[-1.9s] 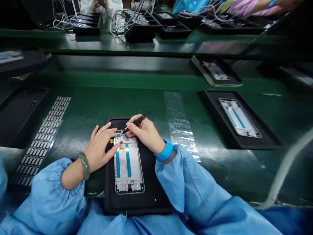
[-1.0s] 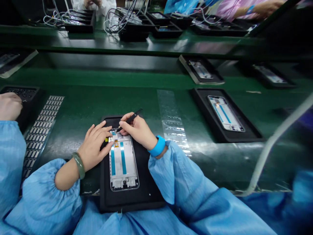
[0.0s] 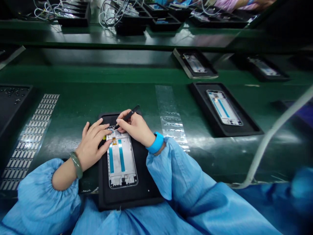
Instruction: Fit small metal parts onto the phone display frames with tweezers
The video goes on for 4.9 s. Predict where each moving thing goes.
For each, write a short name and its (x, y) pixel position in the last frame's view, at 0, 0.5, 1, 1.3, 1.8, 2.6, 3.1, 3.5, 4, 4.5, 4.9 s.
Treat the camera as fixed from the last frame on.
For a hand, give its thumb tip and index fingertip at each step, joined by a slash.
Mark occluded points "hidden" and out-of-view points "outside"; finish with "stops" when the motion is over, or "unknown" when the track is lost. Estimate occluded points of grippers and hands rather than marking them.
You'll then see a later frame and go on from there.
black tweezers: (128, 116) (131, 114) (131, 114) (128, 116) (126, 118) (124, 119) (122, 120) (124, 114) (121, 115) (124, 114) (125, 115)
right hand: (117, 120)/(119, 120) (118, 117)/(120, 116) (118, 117)/(117, 114) (118, 121)/(116, 116) (117, 122)/(114, 119) (116, 122)/(114, 118) (114, 122)/(110, 118) (115, 119)/(112, 114) (114, 120)/(111, 116) (116, 119)/(113, 115) (115, 120)/(113, 118)

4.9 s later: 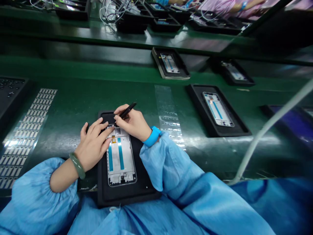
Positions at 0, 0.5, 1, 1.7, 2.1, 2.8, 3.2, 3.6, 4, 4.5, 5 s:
black tweezers: (125, 112) (120, 114) (122, 114) (121, 111) (123, 114) (135, 109) (138, 66) hidden hidden hidden (199, 147)
black tray with phone display frame: (128, 159) (128, 159) (128, 159) (128, 159) (128, 159) (127, 159) (103, 69) (100, 55) stops
worn-edged black tray with phone display frame: (171, 63) (171, 63) (171, 63) (171, 63) (171, 63) (171, 63) (171, 63) (155, 52) (155, 55) (137, 138) (138, 156)
left hand: (109, 138)/(114, 129) (108, 137)/(114, 129) (109, 137)/(114, 127) (112, 138)/(114, 127) (113, 142)/(114, 128) (110, 140)/(109, 122) (82, 126)/(78, 111) (95, 131)/(96, 123) (95, 132)/(97, 124) (103, 140)/(108, 128) (146, 166)/(150, 151)
right hand: (115, 118)/(113, 115) (114, 118)/(111, 114) (113, 118)/(112, 116) (113, 116)/(111, 111) (115, 117)/(112, 108) (131, 112)/(132, 109) (138, 70)/(142, 75) (160, 76)/(161, 73) (161, 76)/(159, 74) (144, 172)/(139, 167) (190, 141)/(189, 141)

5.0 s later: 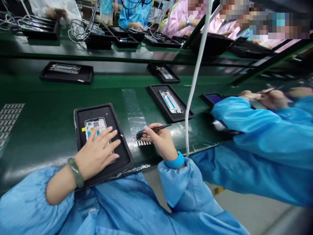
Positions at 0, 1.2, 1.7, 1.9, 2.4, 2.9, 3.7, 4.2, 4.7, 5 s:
black tweezers: (154, 129) (129, 121) (101, 107) (97, 108) (105, 104) (102, 110) stops
small metal part: hidden (109, 131) (94, 125) (88, 123) (90, 114) (92, 121) stops
left hand: (116, 153)/(119, 141) (111, 136)/(110, 136) (92, 130)/(91, 133) (89, 127)/(89, 131) (86, 130)/(87, 120) (88, 134)/(90, 133) (90, 135)/(91, 133) (89, 135)/(91, 130) stops
right hand: (146, 126)/(149, 127) (119, 116)/(124, 123) (87, 116)/(86, 105) (88, 112)/(88, 108) (94, 103)/(100, 106) (90, 112)/(97, 113) stops

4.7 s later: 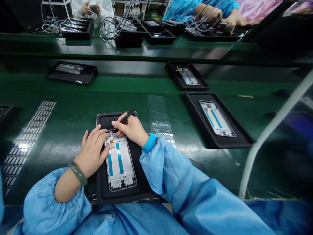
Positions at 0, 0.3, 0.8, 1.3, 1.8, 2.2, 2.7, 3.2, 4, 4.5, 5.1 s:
black tweezers: (124, 120) (124, 120) (123, 121) (125, 117) (122, 121) (121, 121) (121, 121) (119, 122) (113, 122) (119, 120) (114, 123)
right hand: (111, 122)/(117, 123) (111, 123)/(117, 123) (111, 123)/(116, 124) (112, 119)/(116, 118) (113, 123)/(114, 121) (113, 122)/(114, 122) (111, 123)/(111, 122) (110, 123)/(111, 122) (106, 125)/(106, 122) (111, 122)/(111, 121) (106, 125)/(107, 122)

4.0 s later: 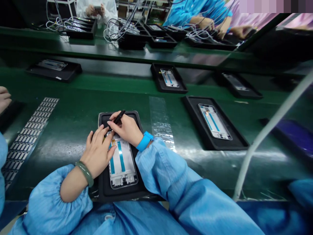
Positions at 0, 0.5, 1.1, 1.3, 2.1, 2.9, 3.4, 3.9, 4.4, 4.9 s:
black tweezers: (116, 120) (122, 119) (117, 121) (121, 119) (120, 122) (118, 121) (121, 117) (125, 114) (118, 121) (122, 118)
right hand: (109, 123)/(109, 120) (115, 120)/(115, 120) (110, 123)/(111, 120) (113, 120)/(113, 120) (112, 123)/(112, 122) (111, 123)/(112, 122) (111, 120)/(113, 117) (112, 118)/(114, 114) (110, 122)/(110, 121) (113, 120)/(114, 118)

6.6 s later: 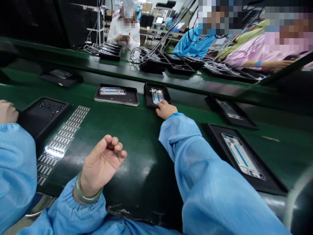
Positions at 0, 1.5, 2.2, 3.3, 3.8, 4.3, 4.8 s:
black tweezers: hidden (107, 105) (145, 105) (223, 175) (188, 180) (129, 163) (146, 143)
black tray with phone display frame: (157, 95) (156, 195) (160, 187) stops
clear plastic strip with a few metal parts: (197, 150) (197, 150) (197, 150) (197, 150) (202, 157) (126, 128) (110, 110)
left hand: (106, 137)/(109, 138) (131, 156)/(133, 151) (132, 158)/(133, 146) unknown
right hand: (158, 109)/(156, 104) (110, 108)/(111, 106) (143, 109)/(146, 111) (211, 169)/(200, 166) (184, 178)/(183, 172) (137, 157)/(131, 154) (139, 148)/(131, 133)

